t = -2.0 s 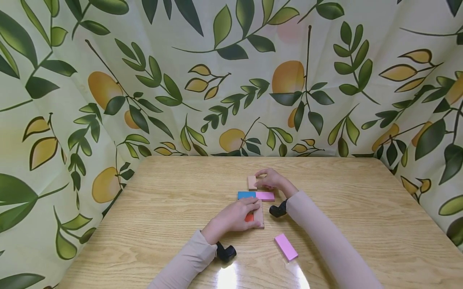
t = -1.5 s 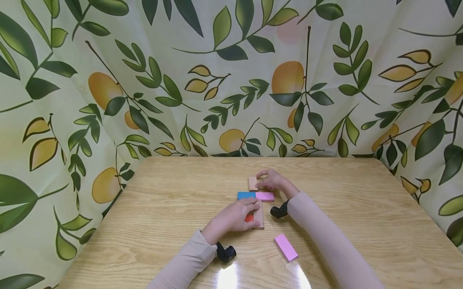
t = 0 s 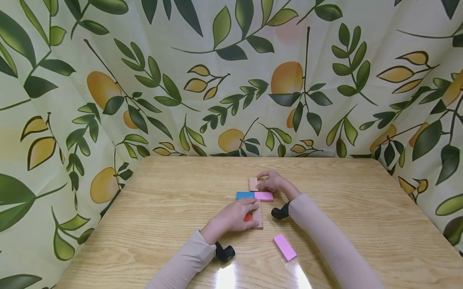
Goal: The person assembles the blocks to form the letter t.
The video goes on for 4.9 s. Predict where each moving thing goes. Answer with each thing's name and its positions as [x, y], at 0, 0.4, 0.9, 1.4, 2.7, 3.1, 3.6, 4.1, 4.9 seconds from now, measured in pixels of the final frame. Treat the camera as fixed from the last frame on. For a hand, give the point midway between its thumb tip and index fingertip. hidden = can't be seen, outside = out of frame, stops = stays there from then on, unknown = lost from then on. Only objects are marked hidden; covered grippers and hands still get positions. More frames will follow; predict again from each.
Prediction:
right hand: [259, 184] [259, 184] [259, 185] [259, 185] [259, 184] [259, 184] [262, 184] [263, 187] [262, 198]

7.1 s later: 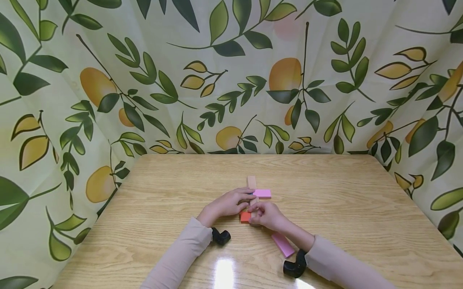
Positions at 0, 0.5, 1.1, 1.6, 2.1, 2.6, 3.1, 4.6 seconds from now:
red square block: [245, 218] [245, 219] [245, 221] [245, 224] [246, 227] [247, 230] [247, 232] [250, 233]
right hand: [251, 220] [251, 221] [251, 222] [250, 225] [251, 228] [252, 231] [253, 234] [256, 237]

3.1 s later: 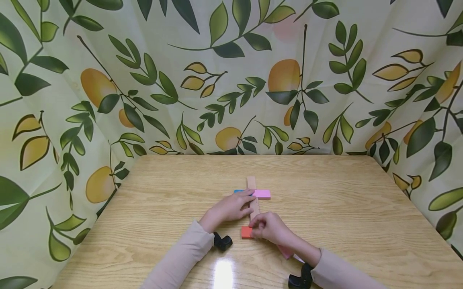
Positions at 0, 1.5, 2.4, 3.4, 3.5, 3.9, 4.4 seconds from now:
red square block: [247, 232] [250, 233] [253, 235] [255, 235] stops
right hand: [253, 234] [255, 237] [257, 236] [260, 236] stops

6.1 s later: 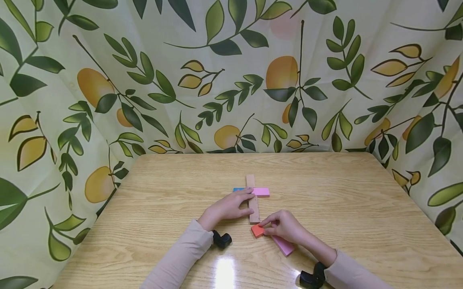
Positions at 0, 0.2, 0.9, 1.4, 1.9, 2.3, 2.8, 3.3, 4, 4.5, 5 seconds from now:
right hand: [264, 233] [264, 232] [264, 231] [268, 230] [273, 232] [278, 235] [283, 241] [285, 245] stops

